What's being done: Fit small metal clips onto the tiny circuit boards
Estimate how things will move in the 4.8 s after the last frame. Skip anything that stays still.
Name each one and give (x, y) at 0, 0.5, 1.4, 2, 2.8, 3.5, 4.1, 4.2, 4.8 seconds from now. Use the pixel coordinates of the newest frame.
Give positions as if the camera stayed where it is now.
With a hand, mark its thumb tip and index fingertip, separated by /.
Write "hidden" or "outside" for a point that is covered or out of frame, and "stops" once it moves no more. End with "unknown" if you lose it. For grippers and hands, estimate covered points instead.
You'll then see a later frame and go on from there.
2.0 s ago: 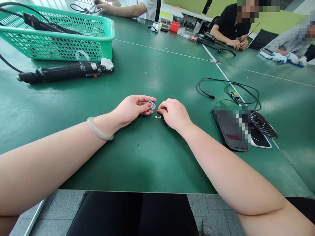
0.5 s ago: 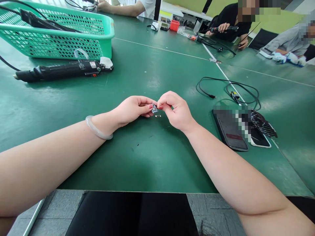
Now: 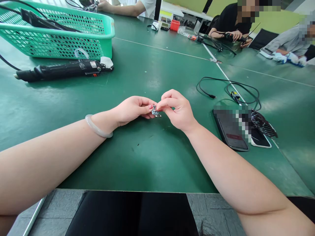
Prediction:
tiny circuit board: (155, 111) (154, 111) (148, 98) (153, 101) (151, 101) (151, 102) (153, 103) stops
small silver metal clip: (158, 116) (158, 116) (158, 116) (158, 116) (158, 116) (158, 111) (156, 104) stops
left hand: (159, 108)/(159, 112) (160, 108)/(158, 112) (146, 97)/(147, 95) (156, 102)/(151, 100) (158, 105)/(154, 100) (155, 106)/(151, 100) (159, 109)/(155, 102) stops
right hand: (159, 105)/(157, 112) (157, 105)/(155, 113) (146, 116)/(146, 120) (158, 99)/(156, 102) (155, 103)/(157, 102) (160, 110)/(161, 112) (154, 104)/(157, 106) stops

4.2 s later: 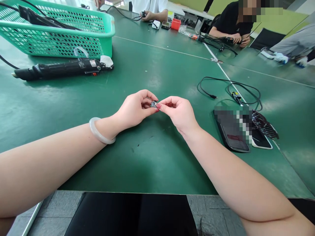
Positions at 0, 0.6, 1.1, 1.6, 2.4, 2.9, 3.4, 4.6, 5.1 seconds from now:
right hand: (154, 104)/(158, 106) (155, 104)/(158, 106) (154, 104)/(158, 106) (158, 100)/(158, 100) (157, 103)/(157, 104) (154, 105)/(155, 101) stops

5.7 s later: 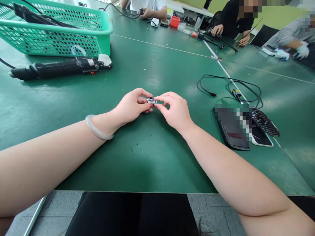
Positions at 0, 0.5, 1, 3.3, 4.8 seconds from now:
left hand: (155, 105)/(152, 99) (154, 106)/(152, 99) (155, 97)/(157, 98) unknown
right hand: (156, 104)/(152, 100) (156, 104)/(152, 100) (152, 105)/(154, 105) (157, 103)/(155, 107) (152, 106)/(153, 108)

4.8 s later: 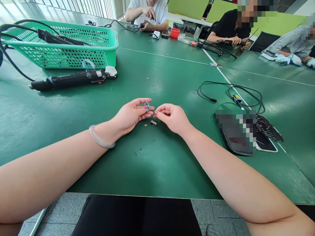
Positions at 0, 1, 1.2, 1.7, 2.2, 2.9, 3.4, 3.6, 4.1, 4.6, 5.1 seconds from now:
tiny circuit board: (147, 107) (152, 109) (151, 110) (153, 110) (153, 109) (153, 109) (153, 110) (153, 110) (143, 102) (146, 105) (147, 104)
left hand: (148, 108)/(151, 101) (156, 112)/(159, 106) (153, 109)/(158, 105) (157, 117)/(159, 104) (156, 116)/(158, 102) (156, 116)/(157, 102) (157, 116)/(158, 103) (157, 116)/(158, 104) (148, 107)/(150, 100) (147, 104)/(149, 101) (149, 104)/(148, 101)
right hand: (155, 113)/(156, 115) (156, 111)/(156, 113) (155, 112)/(155, 113) (158, 110)/(155, 113) (159, 109)/(156, 110) (158, 109)/(155, 110) (157, 109)/(155, 111) (156, 109)/(155, 112) (152, 119)/(153, 116) (150, 123)/(149, 124) (145, 125)/(147, 126)

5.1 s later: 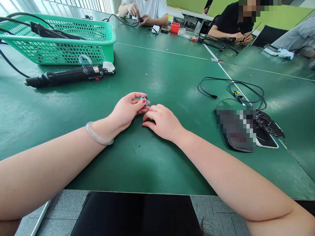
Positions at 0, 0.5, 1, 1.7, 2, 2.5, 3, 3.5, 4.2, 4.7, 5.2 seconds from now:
tiny circuit board: (145, 100) (145, 100) (153, 108) (152, 108) (152, 108) (151, 106) (148, 104) (152, 108) (150, 104) stops
tiny copper clip: (147, 117) (150, 111) (154, 104) hidden hidden hidden hidden hidden hidden hidden hidden
left hand: (147, 100)/(147, 97) (146, 97)/(149, 96) (156, 104)/(157, 108) (155, 105)/(157, 108) (154, 105)/(157, 109) (150, 104)/(156, 103) (148, 104)/(151, 101) (153, 108)/(151, 106) (151, 103)/(148, 103) (147, 103)/(149, 97) (148, 103)/(150, 98)
right hand: (143, 122)/(145, 123) (148, 116)/(147, 122) (159, 103)/(154, 110) (157, 105)/(155, 109) (157, 105)/(154, 111) (159, 103)/(152, 107) (159, 110)/(159, 113) (156, 107)/(157, 110) (159, 101)/(154, 106) (153, 118)/(152, 120) (160, 113)/(153, 115)

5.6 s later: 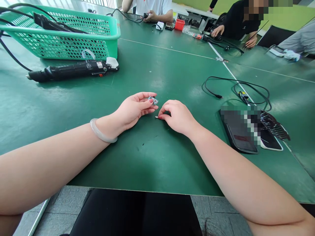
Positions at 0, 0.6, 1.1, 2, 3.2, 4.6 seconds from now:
tiny circuit board: (153, 100) (152, 100) (155, 104) (154, 103) (157, 106) (151, 101)
left hand: (153, 101)/(156, 96) (152, 102)/(155, 95) (157, 106)/(156, 100) (158, 104)/(153, 101) (163, 110)/(155, 104) (153, 105)/(154, 99)
right hand: (160, 116)/(159, 119) (160, 116)/(158, 118) (163, 111)/(162, 116) (162, 111)/(162, 110) (163, 105)/(161, 109) (163, 113)/(157, 117)

